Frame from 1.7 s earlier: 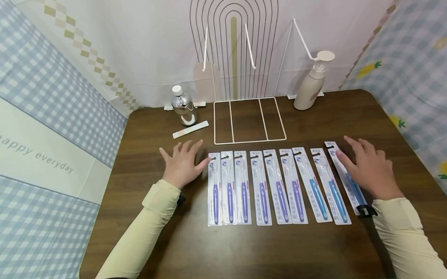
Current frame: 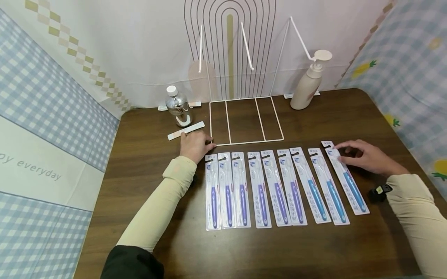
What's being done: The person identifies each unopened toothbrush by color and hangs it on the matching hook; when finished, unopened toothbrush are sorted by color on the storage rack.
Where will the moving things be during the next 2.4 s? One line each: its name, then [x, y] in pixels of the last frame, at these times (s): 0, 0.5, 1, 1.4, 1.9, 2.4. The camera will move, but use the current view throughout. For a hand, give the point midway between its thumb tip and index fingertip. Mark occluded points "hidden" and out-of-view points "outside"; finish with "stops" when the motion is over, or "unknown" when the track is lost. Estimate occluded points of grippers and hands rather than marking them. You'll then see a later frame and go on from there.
blue toothbrush in packaging: [346, 177] [348, 164] [332, 116] [311, 97] [294, 80] [281, 57]
right hand: [338, 154] [345, 143] [342, 103] [321, 78] [304, 60] [290, 37]

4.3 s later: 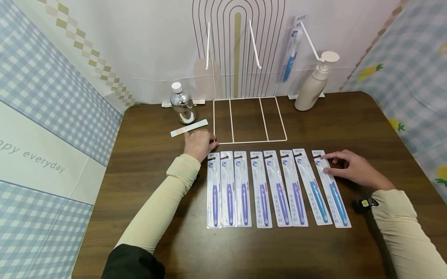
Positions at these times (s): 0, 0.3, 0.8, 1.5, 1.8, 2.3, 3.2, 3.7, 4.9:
blue toothbrush in packaging: [331, 188] [333, 188] [337, 140] [314, 98] [302, 90] [293, 61] [290, 57] stops
blue toothbrush in packaging: [312, 187] [312, 187] [312, 187] [312, 187] [312, 187] [312, 187] [312, 187] [312, 186] [321, 111]
right hand: [325, 164] [327, 162] [344, 122] [326, 77] [311, 69] [302, 44] [308, 145] [306, 163] [331, 90]

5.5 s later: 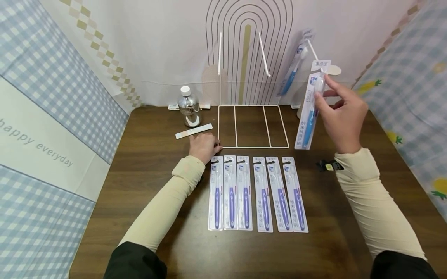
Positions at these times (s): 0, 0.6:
blue toothbrush in packaging: [312, 106] [299, 77]
right hand: [323, 84] [310, 59]

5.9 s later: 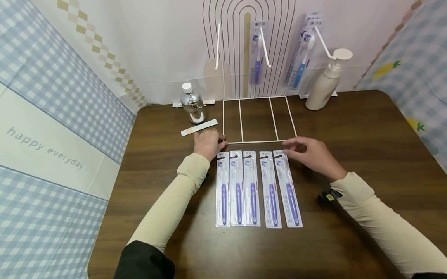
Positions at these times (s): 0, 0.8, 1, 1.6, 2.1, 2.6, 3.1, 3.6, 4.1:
purple toothbrush in packaging: [288, 188] [288, 184] [288, 171] [278, 110] [266, 102] [258, 72] [258, 62] stops
right hand: [284, 148] [284, 160] [286, 149] [283, 91] [271, 80] [264, 56] [266, 51] [270, 98] [270, 152]

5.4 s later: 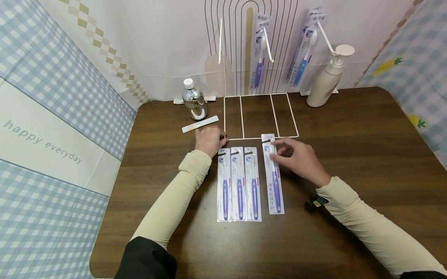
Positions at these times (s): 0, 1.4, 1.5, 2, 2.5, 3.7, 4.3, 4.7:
purple toothbrush in packaging: [273, 174] [263, 75] [262, 71] [261, 64] [261, 60] stops
purple toothbrush in packaging: [253, 184] [253, 184] [253, 184] [253, 184] [253, 184] [252, 184] [261, 167] [267, 135]
right hand: [272, 150] [268, 57] [268, 53] [269, 49] [257, 98] [253, 161] [261, 145] [270, 115]

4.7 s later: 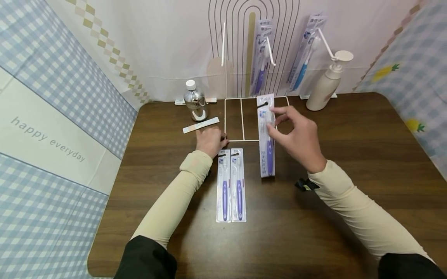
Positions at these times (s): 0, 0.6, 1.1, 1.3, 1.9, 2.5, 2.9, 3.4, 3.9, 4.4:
purple toothbrush in packaging: [267, 136] [271, 104] [266, 91] [265, 82] [262, 72] [263, 67] stops
purple toothbrush in packaging: [238, 185] [238, 185] [238, 185] [238, 185] [238, 185] [238, 185] [238, 185] [238, 184] [240, 182] [258, 151]
right hand: [271, 118] [279, 83] [273, 72] [271, 64] [271, 58] [248, 107] [236, 146] [239, 162] [243, 158] [260, 131]

